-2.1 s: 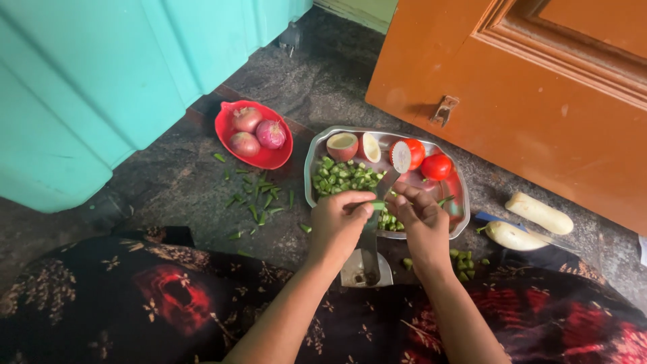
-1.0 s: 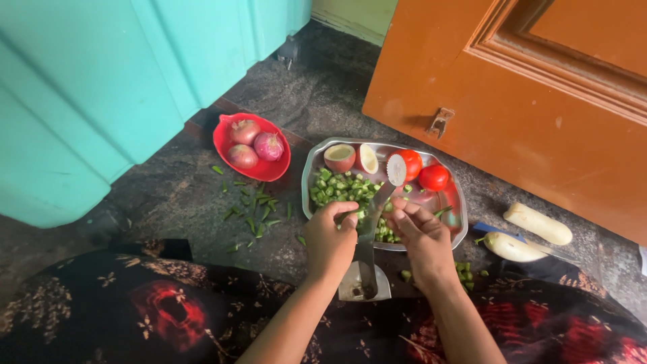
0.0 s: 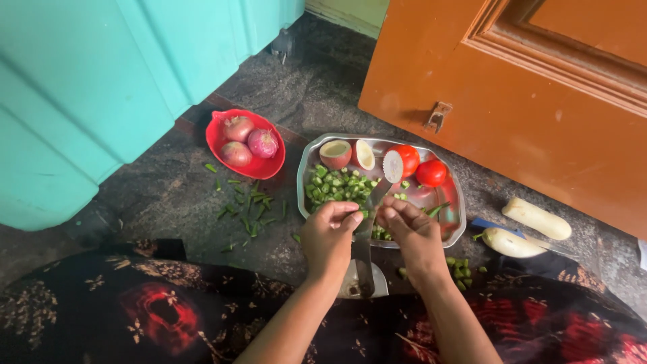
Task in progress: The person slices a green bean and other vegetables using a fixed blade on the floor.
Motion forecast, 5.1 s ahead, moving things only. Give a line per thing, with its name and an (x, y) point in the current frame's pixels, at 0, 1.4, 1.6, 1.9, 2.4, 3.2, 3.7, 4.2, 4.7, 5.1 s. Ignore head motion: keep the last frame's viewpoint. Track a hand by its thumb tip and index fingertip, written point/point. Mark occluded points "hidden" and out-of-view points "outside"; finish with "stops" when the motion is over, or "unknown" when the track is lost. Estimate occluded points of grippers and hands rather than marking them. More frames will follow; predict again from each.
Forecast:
green okra pod: (359, 213) (368, 225) (366, 226) (363, 211) (364, 224) (361, 208) (369, 222) (370, 220) (373, 223) (373, 216)
left hand: (359, 213)/(354, 205) (368, 227)/(365, 215) (365, 231)/(363, 219) (357, 210)/(354, 200) (364, 228)/(361, 216) (354, 207)/(352, 196) (366, 226)/(365, 211) (366, 222)/(363, 205) (368, 224)/(368, 221) (369, 215)/(369, 214)
right hand: (389, 212)/(383, 202) (380, 228)/(377, 222) (377, 231)/(375, 224) (376, 219)/(374, 209) (379, 224)/(374, 220) (383, 215)/(378, 206) (378, 230)/(375, 223) (379, 226)/(378, 220) (380, 228)/(376, 221) (380, 220)/(376, 213)

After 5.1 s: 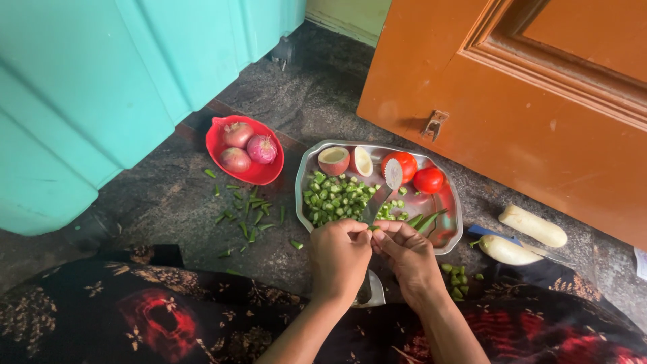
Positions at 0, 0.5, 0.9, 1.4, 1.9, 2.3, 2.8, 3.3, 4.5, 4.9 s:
green okra pod: (371, 229) (368, 236) (362, 227) (366, 239) (346, 225) hidden hidden hidden hidden hidden
green okra pod: (413, 220) (413, 220) (413, 220) (413, 220) (413, 220) (413, 220) (413, 220) hidden (372, 239) (356, 230)
left hand: (368, 229)/(368, 228) (361, 234)/(361, 232) (357, 228)/(359, 219) (361, 239)/(365, 236) (342, 220)/(346, 215) (278, 199)/(261, 183) (298, 203)/(290, 191) (308, 211)/(304, 200) (378, 240)/(363, 235) (361, 233)/(357, 229)
right hand: (379, 233)/(374, 226) (374, 238)/(372, 233) (392, 215)/(387, 206) (375, 243)/(369, 240) (380, 232)/(374, 226) (400, 195)/(388, 193) (432, 193)/(425, 188) (411, 241)/(395, 223) (392, 237)/(391, 231) (376, 238)/(372, 231)

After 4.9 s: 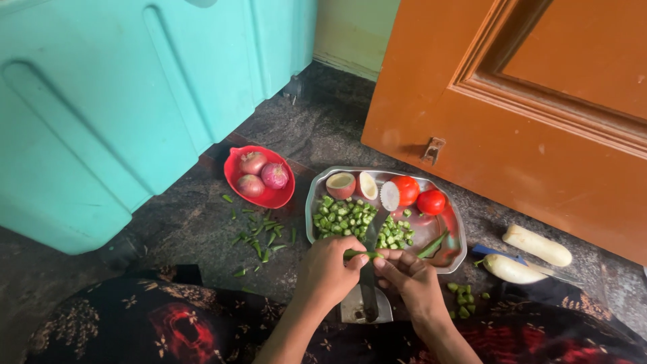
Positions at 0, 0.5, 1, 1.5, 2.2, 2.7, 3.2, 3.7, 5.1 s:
green okra pod: (360, 254) (360, 250) (371, 245) (354, 243) (363, 255) (368, 265) (357, 250) (359, 254) (363, 260)
left hand: (366, 257)/(361, 253) (364, 253)/(358, 251) (358, 250)/(360, 238) (358, 245)/(353, 240) (370, 256)/(364, 256) (368, 262)/(363, 266) (354, 253)/(350, 250) (366, 254)/(364, 252) (369, 262)/(364, 258)
right hand: (380, 261)/(377, 255) (379, 255)/(376, 250) (379, 251)/(375, 246) (420, 273)/(418, 263) (381, 259)/(379, 253) (379, 269)/(376, 263) (383, 258)/(379, 250) (380, 256)/(374, 258) (380, 261)/(376, 257)

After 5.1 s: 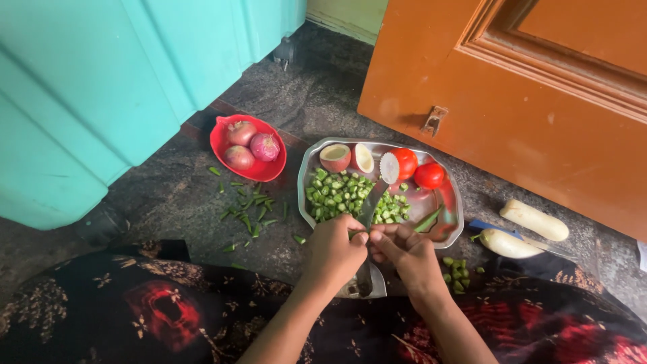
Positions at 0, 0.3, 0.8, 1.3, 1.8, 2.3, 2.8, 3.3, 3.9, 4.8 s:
left hand: (364, 234)/(360, 231) (357, 228)/(355, 224) (363, 235)/(362, 229) (355, 229)/(350, 222) (367, 234)/(363, 226) (356, 229)/(353, 222) (363, 238)/(363, 231) (356, 220)/(355, 213) (365, 237)/(363, 228) (363, 236)/(362, 226)
right hand: (376, 234)/(372, 231) (371, 235)/(370, 228) (389, 221)/(385, 211) (369, 235)/(367, 227) (388, 223)/(379, 221) (371, 237)/(370, 228) (381, 226)/(376, 223) (372, 227)/(373, 221) (376, 240)/(374, 233) (380, 232)/(372, 228)

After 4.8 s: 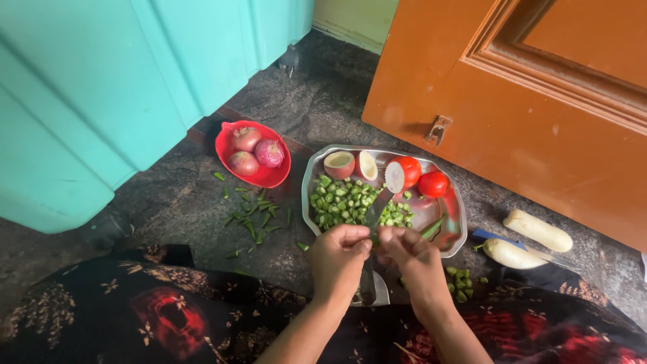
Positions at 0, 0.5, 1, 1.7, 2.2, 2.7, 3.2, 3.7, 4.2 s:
green okra pod: (371, 239) (366, 225) (377, 235) (366, 234) (372, 244) (371, 232) hidden hidden hidden
long green okra pod: (432, 230) (432, 230) (432, 230) (432, 230) (432, 230) (432, 230) (432, 230) (424, 240) (412, 260)
left hand: (370, 242)/(370, 231) (362, 226)/(359, 218) (371, 237)/(370, 228) (359, 234)/(359, 225) (367, 245)/(366, 237) (362, 227)/(364, 222) (289, 204)/(286, 183) (316, 211)/(315, 197) (369, 208)/(362, 210)
right hand: (387, 238)/(379, 233) (377, 234)/(376, 226) (392, 232)/(385, 228) (394, 226)/(387, 218) (377, 248)/(375, 244) (379, 241)/(378, 237) (430, 218)/(426, 202) (437, 241)/(423, 224) (424, 232)/(425, 220)

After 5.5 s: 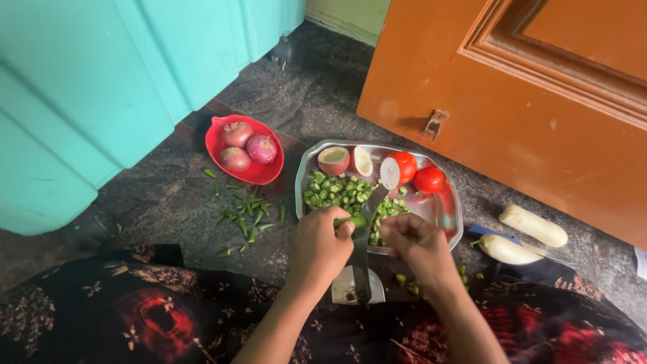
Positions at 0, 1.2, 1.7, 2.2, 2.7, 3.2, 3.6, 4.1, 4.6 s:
long green okra pod: (350, 222) (346, 227) (356, 234) (354, 225) (354, 233) (350, 212) (361, 237) (360, 222) (362, 231)
left hand: (349, 224)/(345, 219) (353, 230)/(349, 223) (361, 235)/(358, 229) (354, 226)/(352, 219) (359, 237)/(356, 231) (351, 214)/(348, 206) (365, 239)/(362, 233) (357, 228)/(353, 223) (362, 234)/(362, 223)
right hand: (385, 235)/(385, 227) (388, 211)/(382, 208) (370, 235)/(368, 228) (387, 213)/(379, 211) (370, 239)/(367, 232) (379, 216)/(374, 209) (374, 237)/(372, 232) (367, 232)/(367, 225) (385, 221)/(380, 215)

